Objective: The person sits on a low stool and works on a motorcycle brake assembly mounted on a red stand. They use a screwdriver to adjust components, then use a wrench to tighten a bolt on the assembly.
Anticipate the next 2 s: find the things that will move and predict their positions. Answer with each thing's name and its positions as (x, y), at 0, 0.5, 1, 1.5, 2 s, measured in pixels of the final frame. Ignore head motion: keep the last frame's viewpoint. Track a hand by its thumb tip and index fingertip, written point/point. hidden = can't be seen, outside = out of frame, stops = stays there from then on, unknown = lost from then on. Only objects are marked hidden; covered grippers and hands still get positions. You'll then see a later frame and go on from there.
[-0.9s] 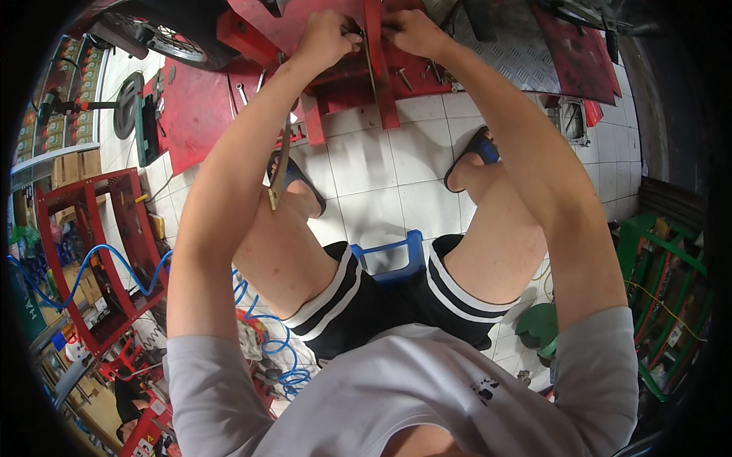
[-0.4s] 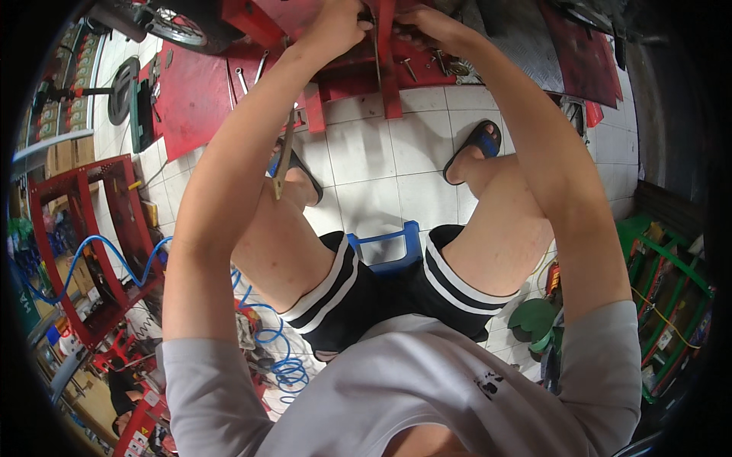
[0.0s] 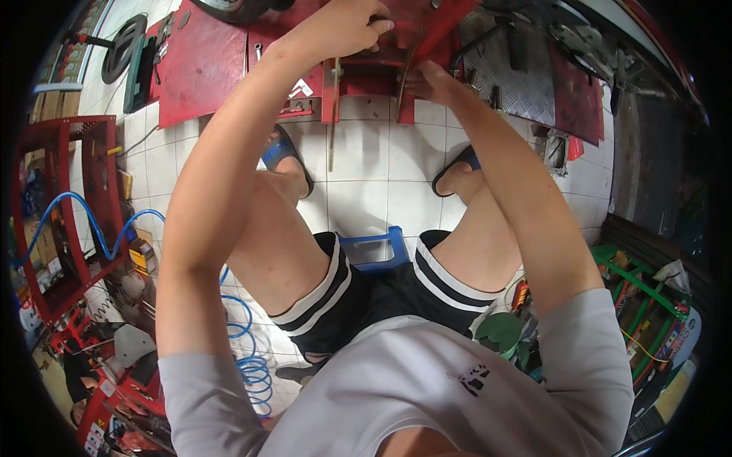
curved brass-colored metal lever: (404, 80) (422, 117) (446, 99) (432, 100) (436, 112)
left hand: (391, 24)/(388, 30) (332, 26)/(333, 22) (294, 26)/(287, 30) (253, 70)/(246, 79) (250, 75)/(243, 85)
right hand: (416, 64)/(402, 70) (418, 92)/(415, 103) (423, 68)/(420, 81) (421, 62)/(417, 81) (426, 67)/(416, 88)

